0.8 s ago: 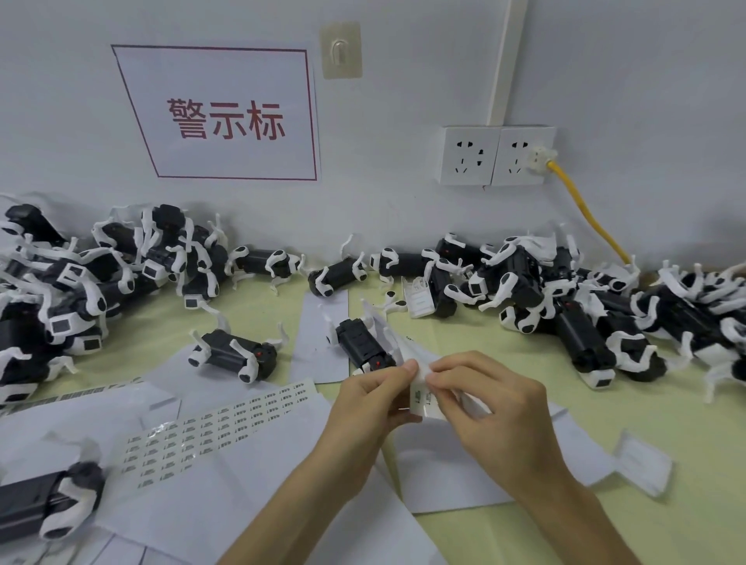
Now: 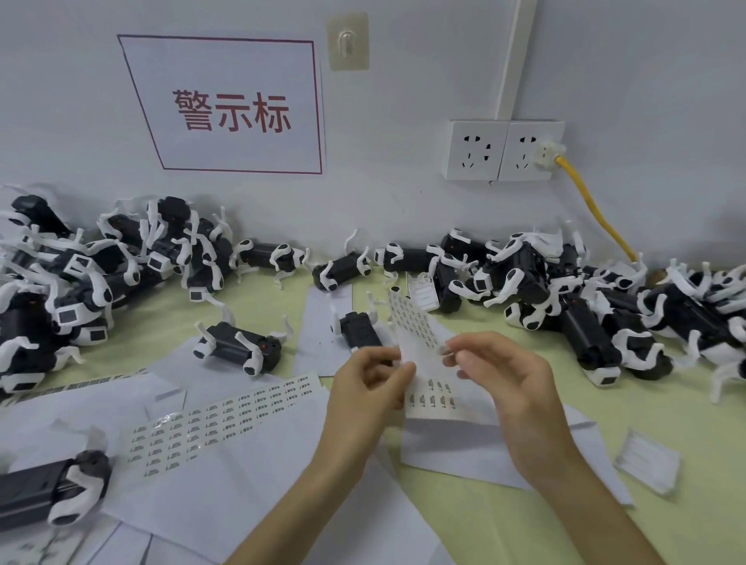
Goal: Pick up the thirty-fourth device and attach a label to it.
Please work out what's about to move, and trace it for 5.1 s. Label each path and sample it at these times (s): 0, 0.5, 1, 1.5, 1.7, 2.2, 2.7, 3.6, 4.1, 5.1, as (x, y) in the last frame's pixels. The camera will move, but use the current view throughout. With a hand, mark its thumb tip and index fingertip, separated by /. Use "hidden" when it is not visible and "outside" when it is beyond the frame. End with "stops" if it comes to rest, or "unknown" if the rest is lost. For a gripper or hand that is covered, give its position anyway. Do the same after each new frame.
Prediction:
black robot dog toy with white legs: (360, 334) (360, 334) (360, 334) (360, 334) (360, 334) (394, 325) (526, 292) (469, 355) (479, 365) (480, 365)
small sticker label: (445, 352) (433, 349) (427, 374) (443, 372) hidden hidden hidden (460, 346) (461, 351) hidden
left hand: (412, 362)/(404, 354) (421, 353)/(429, 360) (421, 372)/(421, 378) (378, 326)/(382, 339) (332, 284)/(319, 319) (383, 320)/(364, 324) (379, 289)/(397, 291) (451, 370)/(441, 347) (463, 377)/(448, 352) (464, 383)/(449, 350)
right hand: (459, 358)/(446, 355) (462, 355)/(438, 351) (433, 376)/(433, 372) (448, 374)/(446, 377) (456, 364)/(457, 362) (456, 351)/(471, 336) (480, 339)/(511, 297) (463, 351)/(461, 353) (463, 349)/(458, 359) (460, 353)/(480, 367)

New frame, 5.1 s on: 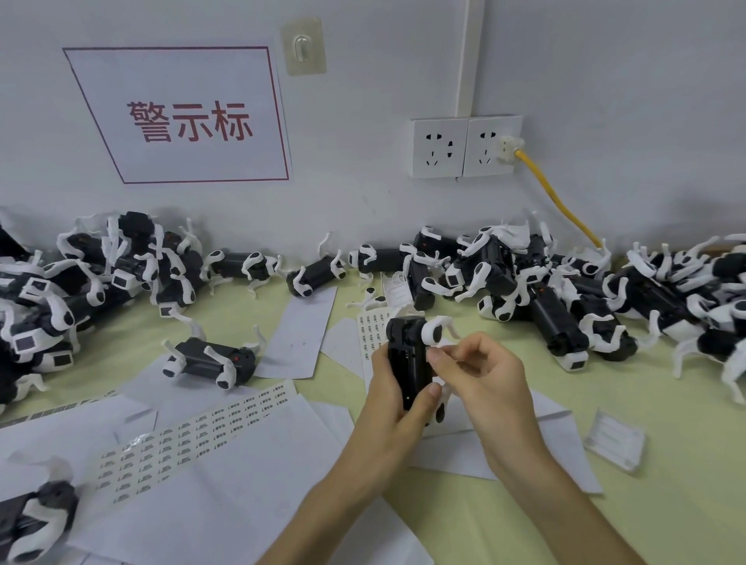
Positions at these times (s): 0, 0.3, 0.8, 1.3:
black robot dog toy with white legs: (410, 363) (416, 364) (423, 371) (417, 371)
left hand: (435, 380)/(418, 347) (438, 377)/(428, 343) (440, 390)/(437, 346) (420, 363)/(427, 383)
right hand: (430, 350)/(449, 362) (432, 348)/(429, 346) (430, 352)/(419, 351) (497, 322)/(477, 296)

